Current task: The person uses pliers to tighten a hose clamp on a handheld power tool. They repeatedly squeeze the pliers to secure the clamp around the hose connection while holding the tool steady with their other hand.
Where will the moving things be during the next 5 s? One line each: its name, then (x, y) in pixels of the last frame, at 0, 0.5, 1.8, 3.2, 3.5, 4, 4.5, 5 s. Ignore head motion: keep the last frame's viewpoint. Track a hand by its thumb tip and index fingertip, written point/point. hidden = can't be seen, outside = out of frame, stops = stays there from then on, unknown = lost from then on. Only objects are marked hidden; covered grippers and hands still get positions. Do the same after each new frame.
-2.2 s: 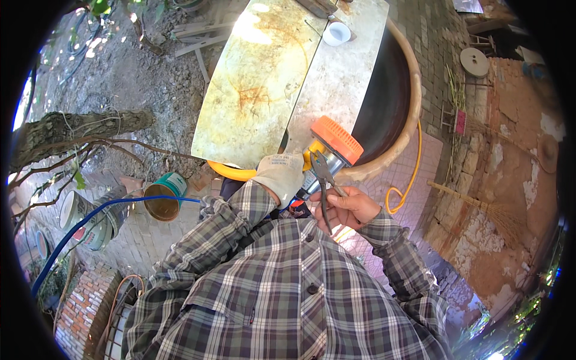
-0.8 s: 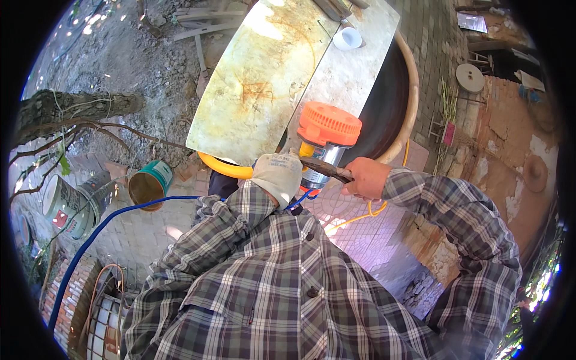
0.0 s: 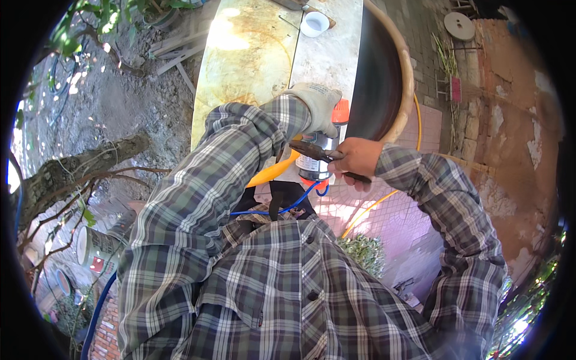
metal pliers: (324, 155) (305, 181) (307, 178) (318, 188) (327, 181) (339, 160) (328, 188) (331, 172)
orange and steel pump: (322, 142) (330, 145) (332, 140) (336, 144) (337, 145) (336, 151) stops
yellow hose: (273, 171) (274, 188) (275, 184) (284, 187) (290, 181) (290, 182) (293, 183) (287, 185)
left hand: (332, 135)/(330, 98) (342, 134)/(324, 106) (342, 125)/(319, 104) (345, 131)/(327, 105) (348, 133)/(330, 109) (347, 143)/(337, 117) (354, 142)/(339, 119) (348, 141)/(334, 112)
right hand: (331, 173)/(343, 178) (304, 200)/(292, 201) (303, 195)/(281, 185) (306, 209)/(313, 214) (326, 208)/(331, 210) (366, 172)/(368, 171) (330, 204)/(319, 204) (336, 191)/(340, 188)

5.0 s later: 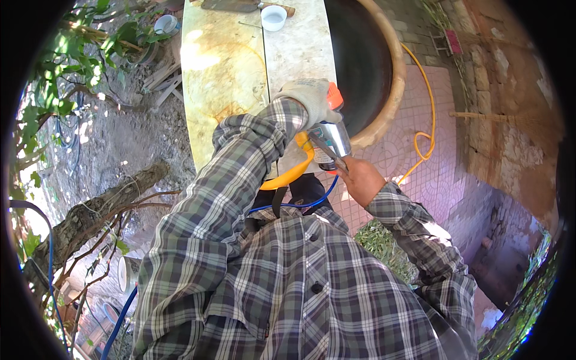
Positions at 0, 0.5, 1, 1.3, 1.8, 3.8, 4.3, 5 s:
metal pliers: (329, 154) (323, 169) (307, 181) (321, 164) (332, 167) (351, 159) (334, 167) (336, 162)
orange and steel pump: (330, 130) (331, 131) (329, 130) (332, 132) (331, 131) (342, 133) (333, 133) (330, 135)
yellow hose: (288, 177) (291, 176) (286, 175) (294, 177) (294, 173) (312, 173) (302, 172) (297, 177)
left hand: (337, 119)/(317, 94) (339, 116)/(321, 97) (338, 116)/(321, 94) (338, 118)/(321, 95) (340, 119)/(323, 96) (346, 117)/(335, 107) (343, 119)/(328, 98) (339, 122)/(319, 99)
right hand: (338, 172)/(343, 169) (328, 191)/(332, 195) (322, 194)/(328, 190) (328, 179)/(338, 175) (334, 183)/(329, 188) (373, 175)/(372, 169) (343, 192)/(342, 193) (361, 177)/(357, 170)

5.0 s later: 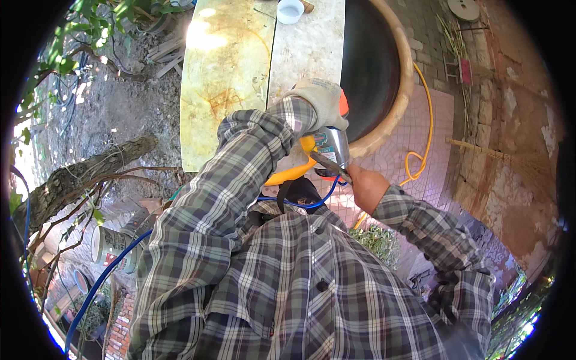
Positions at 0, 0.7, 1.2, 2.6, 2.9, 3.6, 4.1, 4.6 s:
metal pliers: (331, 166) (320, 174) (324, 178) (326, 175) (324, 174) (339, 171) (313, 190) (315, 178)
yellow hose: (291, 174) (286, 174) (285, 173) (295, 171) (297, 171) (307, 170) (284, 174) (280, 174)
left hand: (344, 126)/(327, 100) (339, 124)/(323, 99) (336, 124)/(320, 99) (346, 127)/(332, 103) (348, 127)/(334, 103) (350, 119)/(340, 108) (346, 126)/(331, 99) (338, 124)/(327, 102)
right hand: (353, 185)/(351, 177) (328, 194)/(322, 197) (326, 202)/(317, 199) (335, 195)/(314, 202) (333, 187)/(312, 197) (344, 201)/(346, 194) (315, 211)/(313, 204) (319, 203)/(310, 196)

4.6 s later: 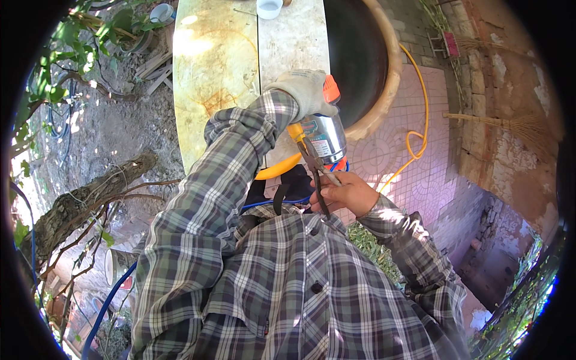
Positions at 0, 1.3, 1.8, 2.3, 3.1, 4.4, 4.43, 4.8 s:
metal pliers: (316, 166) (302, 167) (301, 165) (325, 155) (328, 140) (304, 175) (303, 174) (309, 161)
yellow hose: (280, 168) (279, 169) (278, 169) (289, 163) (291, 166) (283, 172) (281, 171) (280, 166)
left hand: (331, 109)/(316, 90) (332, 111)/(318, 90) (332, 111)/(318, 90) (345, 115)/(330, 93) (340, 121)/(325, 95) (336, 105)/(312, 89) (334, 103)/(309, 87) (338, 99)/(310, 81)
right hand: (324, 192)/(314, 186) (308, 192)/(283, 192) (306, 184)/(281, 187) (349, 181)/(347, 176) (354, 141)/(351, 134) (302, 198)/(291, 195) (302, 197)/(289, 194) (314, 177)/(287, 170)

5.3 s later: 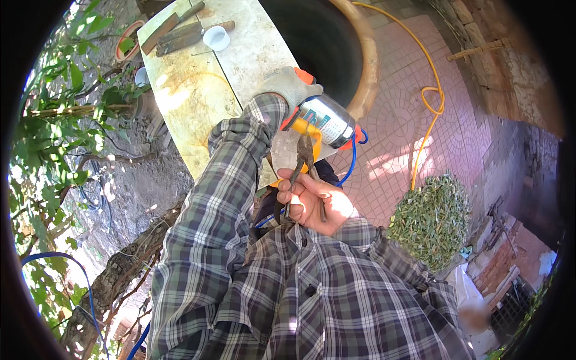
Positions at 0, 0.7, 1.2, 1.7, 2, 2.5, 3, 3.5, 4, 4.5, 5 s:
metal pliers: (304, 163) (310, 164) (317, 177) (332, 180) (317, 184) (303, 185) (294, 179) (292, 184) (273, 202) (327, 193) (312, 191)
orange and steel pump: (320, 114) (325, 116) (340, 120) (336, 124) (316, 126) (295, 121) (301, 120) (300, 121) (319, 133) (328, 143) (307, 130)
yellow hose: (307, 166) (294, 177) (304, 181) (304, 183) (295, 185) (282, 183) (280, 185) (282, 184) (305, 187) (299, 196) (283, 191)
left hand: (317, 91)/(300, 88) (324, 94)/(298, 88) (336, 98)/(324, 98) (333, 108)/(309, 99) (304, 116)/(281, 107) (278, 103)/(251, 108) (288, 100)/(262, 106) (288, 104)/(258, 105) (309, 117)/(284, 113) (320, 125)/(298, 119) (300, 115)/(273, 107)
right hand: (309, 174)/(281, 173) (298, 173)/(299, 187) (308, 192)/(300, 200) (324, 200)/(316, 198) (311, 207)/(307, 203) (310, 211)/(303, 203) (298, 200)/(281, 198) (293, 192)/(273, 196) (263, 215)/(272, 221) (328, 220)/(326, 218) (317, 212)/(312, 211)

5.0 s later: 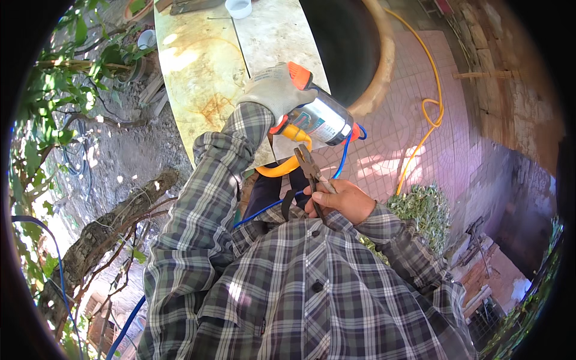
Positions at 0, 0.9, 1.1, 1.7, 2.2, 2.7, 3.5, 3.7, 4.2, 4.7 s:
metal pliers: (312, 173) (318, 164) (318, 164) (321, 159) (341, 135) (341, 138) (326, 152) (322, 157) (311, 165) (322, 165)
yellow hose: (282, 169) (282, 167) (281, 167) (283, 165) (296, 160) (293, 163) (287, 162) stops
left hand: (312, 95)/(284, 83) (319, 95)/(287, 80) (320, 96)/(288, 79) (323, 93)/(301, 85) (327, 90)/(307, 81) (325, 88)/(306, 84) (321, 90)/(292, 77) stops
right hand: (315, 194)/(308, 193) (329, 182)/(319, 193) (328, 181)/(320, 193) (329, 185)/(335, 185) (374, 135)/(370, 127) (367, 138)/(365, 131) (335, 174)/(339, 169) (336, 180)/(330, 176) (313, 192)/(310, 195) (321, 187)/(316, 185)

